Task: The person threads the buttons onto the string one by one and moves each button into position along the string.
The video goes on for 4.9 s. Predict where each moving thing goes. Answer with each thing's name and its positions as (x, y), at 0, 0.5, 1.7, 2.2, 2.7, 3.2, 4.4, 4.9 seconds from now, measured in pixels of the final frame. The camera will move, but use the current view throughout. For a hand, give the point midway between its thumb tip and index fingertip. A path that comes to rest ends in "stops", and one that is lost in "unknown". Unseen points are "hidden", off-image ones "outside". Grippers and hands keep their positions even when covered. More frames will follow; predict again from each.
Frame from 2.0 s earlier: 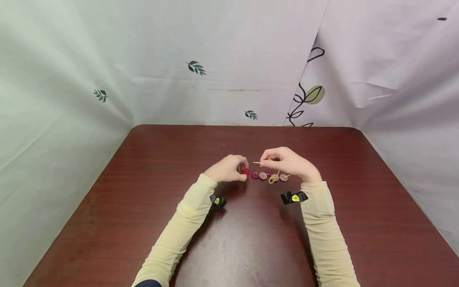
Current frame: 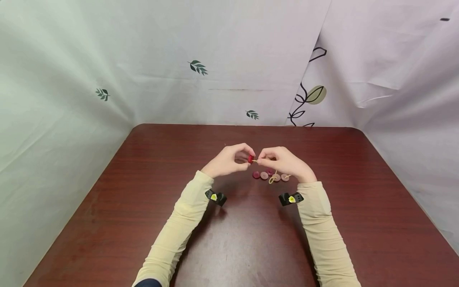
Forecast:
yellow string: (275, 175) (274, 175) (267, 176) (268, 175) (270, 174) (271, 173) (260, 163) (260, 168)
red button: (250, 159) (253, 159) (254, 156) (255, 157) (257, 157) (259, 156) (267, 169) (271, 176)
left hand: (249, 162) (251, 162) (251, 160) (248, 158) (248, 156) (247, 155) (236, 145) (233, 150)
right hand: (257, 165) (255, 165) (255, 161) (255, 162) (258, 161) (261, 159) (268, 172) (272, 178)

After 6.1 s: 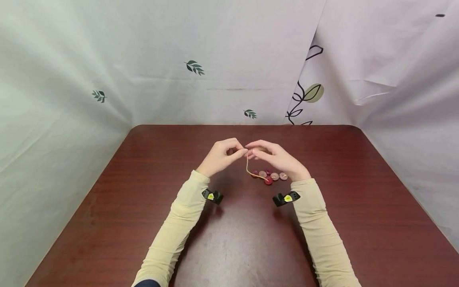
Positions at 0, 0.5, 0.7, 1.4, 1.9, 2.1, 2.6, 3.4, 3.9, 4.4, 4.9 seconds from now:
yellow string: (255, 175) (268, 166) (271, 167) (273, 168) (276, 168) stops
dark magenta button: (255, 175) (255, 175) (255, 175) (254, 174) (251, 178) (252, 177) (250, 179) (251, 171) (250, 163) (251, 158) (251, 156)
left hand: (243, 155) (246, 156) (252, 162) (256, 180) (249, 181) (251, 182) (249, 183) (251, 173) (251, 167) (251, 160) (252, 158)
right hand: (248, 151) (252, 157) (257, 156) (260, 159) (260, 160) (261, 160) stops

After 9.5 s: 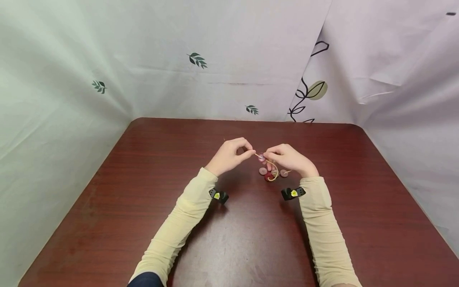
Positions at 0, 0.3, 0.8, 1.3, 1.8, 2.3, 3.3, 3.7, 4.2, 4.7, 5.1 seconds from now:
yellow string: (277, 167) (276, 165) (271, 163) (266, 164) (261, 166) (259, 166) (254, 171) (263, 165) (272, 164) (276, 164) (277, 166)
dark magenta button: (262, 157) (264, 157) (264, 158) (264, 160) (264, 169) (264, 174) (264, 179) stops
left hand: (251, 153) (249, 150) (246, 145) (241, 143) (241, 144) (239, 140) (243, 146) (247, 149) (251, 152) (258, 162) (259, 172)
right hand: (264, 161) (265, 160) (266, 160) (265, 163) (265, 171) (267, 175) (254, 149) (248, 150) (257, 154) (265, 155) (264, 158)

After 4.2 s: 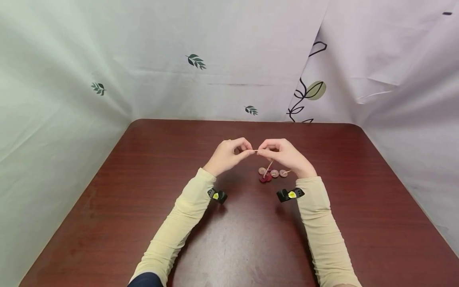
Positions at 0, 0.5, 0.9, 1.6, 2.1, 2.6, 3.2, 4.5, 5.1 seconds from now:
yellow string: (270, 164) (275, 164) (275, 166) stops
dusty pink button: (262, 171) (262, 171) (262, 172) (253, 173) (249, 174) (247, 169) hidden (251, 154) (252, 154)
left hand: (250, 152) (257, 162) (258, 172) (254, 177) (248, 178) (249, 173) (251, 166) (250, 156) (252, 157)
right hand: (256, 154) (263, 155) (263, 159) (262, 162) (262, 163) (263, 163) (263, 163) (258, 161) (257, 159)

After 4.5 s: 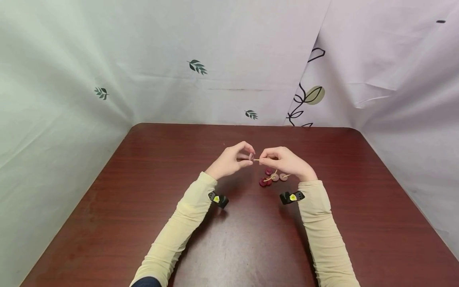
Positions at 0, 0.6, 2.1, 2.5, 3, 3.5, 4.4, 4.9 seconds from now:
yellow string: (275, 171) (275, 172) (273, 171) (273, 172) (273, 171) (270, 168) (257, 172) (258, 172)
dusty pink button: (251, 157) (253, 157) (253, 157) (255, 160) (253, 159) (252, 157) (255, 159) (257, 168)
left hand: (251, 159) (252, 160) (252, 162) (252, 160) (250, 159) (248, 154) (244, 149) (241, 145)
right hand: (258, 164) (257, 162) (255, 162) (254, 160) (252, 161) (251, 156) (253, 160) (253, 169)

